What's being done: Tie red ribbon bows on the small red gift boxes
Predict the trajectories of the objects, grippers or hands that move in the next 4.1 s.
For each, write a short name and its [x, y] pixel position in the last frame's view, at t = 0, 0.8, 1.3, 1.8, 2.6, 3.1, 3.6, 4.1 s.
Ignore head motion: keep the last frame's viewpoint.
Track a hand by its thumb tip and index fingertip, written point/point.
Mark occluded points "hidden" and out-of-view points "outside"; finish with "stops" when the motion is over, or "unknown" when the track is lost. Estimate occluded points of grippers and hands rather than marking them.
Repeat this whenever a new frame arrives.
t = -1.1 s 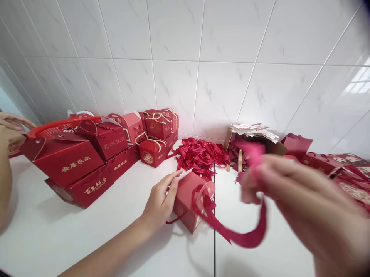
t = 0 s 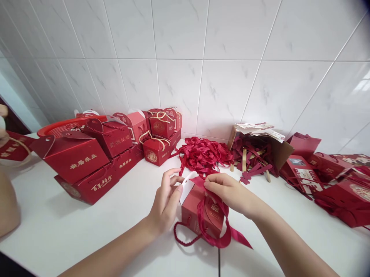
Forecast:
small red gift box with red cord handle: [201, 211] [200, 214] [201, 213] [211, 225] [208, 217] [216, 248] outside outside
red satin ribbon: [223, 223] [217, 215] [224, 216] [220, 194] [211, 189] [225, 206] [245, 232] [255, 237]
left hand: [180, 184]/[181, 172] [188, 175]/[186, 185] [191, 174]/[188, 178] [194, 188]/[177, 193] [182, 200]/[187, 194] [189, 148]/[192, 147] [203, 136]/[206, 138] [195, 130]/[196, 131]
right hand: [206, 186]/[216, 192] [201, 186]/[210, 194] [224, 202]/[236, 213] [274, 208]/[301, 223] [242, 220]/[236, 202] [299, 172]/[284, 166] outside/[340, 145] outside/[354, 161]

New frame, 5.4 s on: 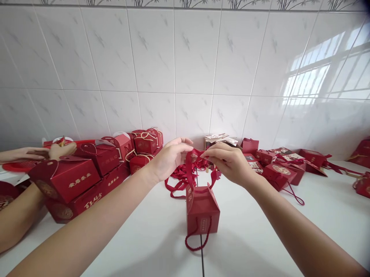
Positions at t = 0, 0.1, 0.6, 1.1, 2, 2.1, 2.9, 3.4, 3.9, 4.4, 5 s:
small red gift box with red cord handle: [203, 211] [203, 211] [204, 209] [201, 209] [203, 207] [203, 211] [203, 210] [199, 211] [199, 213] [194, 212] [195, 212]
red satin ribbon: [195, 164] [195, 164] [201, 182] [201, 195] [201, 195] [202, 198] [203, 191] [203, 193] [200, 192] [196, 192] [196, 193]
left hand: [195, 148]/[193, 143] [196, 148]/[195, 143] [163, 172]/[172, 163] [187, 192]/[183, 193] [194, 195]/[181, 194] [188, 191]/[180, 195] [196, 192]/[203, 188] [195, 195]/[206, 196] [192, 190]/[192, 196] [191, 190]/[185, 200] [182, 192]/[179, 198]
right hand: [210, 156]/[200, 158] [210, 156]/[200, 158] [249, 175]/[249, 178] [219, 194]/[215, 180] [212, 194]/[217, 189] [216, 195]/[225, 194] [205, 191]/[204, 197] [206, 198]/[209, 198] [208, 197]/[210, 199] [212, 197]/[215, 196] [211, 202]/[211, 188]

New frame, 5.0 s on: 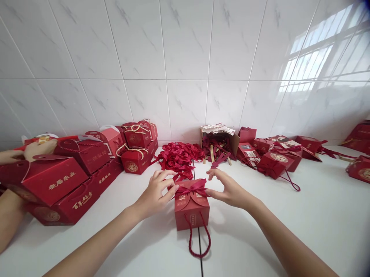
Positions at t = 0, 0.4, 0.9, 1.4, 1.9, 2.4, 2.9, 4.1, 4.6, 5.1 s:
small red gift box with red cord handle: [192, 206] [211, 189] [297, 138] stops
red satin ribbon: [191, 189] [210, 171] hidden hidden hidden hidden hidden hidden hidden hidden
small red gift box with gold rope handle: [136, 161] [136, 161] [136, 161] [136, 161] [136, 161] [137, 162] [182, 194] [181, 190] [180, 185] [188, 187]
red satin ribbon: hidden [181, 186] [191, 183] [185, 180] [206, 164] [247, 178] [216, 185] [223, 183] [204, 192] hidden
left hand: [177, 188]/[173, 194] [173, 187]/[173, 182] [175, 190]/[174, 195] [178, 195]/[181, 195] [167, 185]/[164, 188] [147, 159]/[132, 153] [172, 209]/[179, 194] [183, 183]/[188, 185] [181, 172]/[182, 175] [181, 175]/[182, 175]
right hand: [208, 197]/[207, 182] [211, 205]/[207, 167] [209, 165]/[213, 163] [191, 163]/[186, 168] [238, 136]/[235, 134] [275, 118]/[270, 116] [198, 167]/[202, 180] [187, 177]/[184, 176] [188, 170]/[187, 175] unknown

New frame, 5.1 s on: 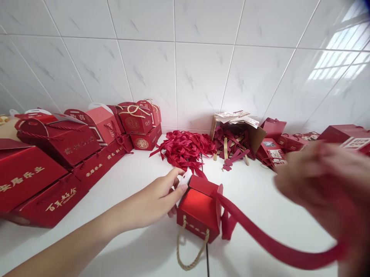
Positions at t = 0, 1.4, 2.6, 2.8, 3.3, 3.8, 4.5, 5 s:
small red gift box with gold rope handle: [199, 209] [213, 222] [217, 226] [217, 225] [212, 218] stops
red satin ribbon: hidden [219, 219] [218, 196] [219, 192] [229, 199] [188, 226] [186, 186] [181, 189]
left hand: [189, 186]/[189, 182] [192, 182]/[188, 194] [205, 201]/[197, 197] [197, 193]/[196, 195] [180, 205]/[179, 204] [186, 225]/[167, 249] [174, 192]/[170, 186] [193, 203]/[189, 180]

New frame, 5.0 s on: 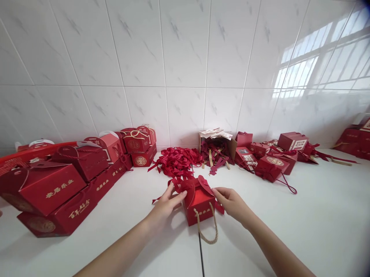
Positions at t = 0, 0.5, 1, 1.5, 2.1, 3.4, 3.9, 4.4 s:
small red gift box with gold rope handle: [199, 202] [199, 200] [200, 200] [198, 195] [201, 196] [193, 217] stops
red satin ribbon: [177, 183] [174, 182] [177, 184] [188, 179] [188, 176] [187, 184] [197, 148] [189, 164]
right hand: [212, 186]/[211, 198] [212, 190]/[209, 183] [212, 186]/[204, 190] [217, 171]/[211, 170] [234, 156]/[232, 156] [226, 126]/[221, 126] [202, 142]/[196, 143] [198, 159]/[190, 163]

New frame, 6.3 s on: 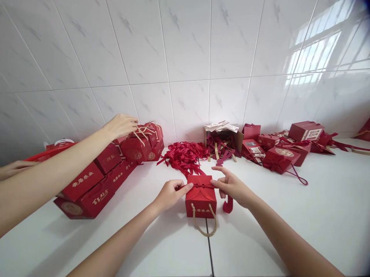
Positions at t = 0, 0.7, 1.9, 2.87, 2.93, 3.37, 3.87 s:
small red gift box with gold rope handle: [201, 197] [206, 208] [203, 209] [201, 206] [201, 207] [201, 206] [285, 130]
red satin ribbon: [201, 185] [207, 189] [206, 185] [199, 191] [199, 189] [198, 189] [277, 123]
left hand: [192, 182]/[181, 192] [198, 186]/[196, 203] [203, 187]/[208, 192] [187, 189]/[180, 194] [187, 189]/[180, 193] [174, 168]/[180, 171] [182, 178]/[181, 172]
right hand: [211, 178]/[212, 171] [223, 181]/[221, 191] [210, 195]/[211, 192] [219, 196]/[223, 200] [218, 194]/[223, 199] [215, 219]/[205, 180] [239, 141]/[251, 129]

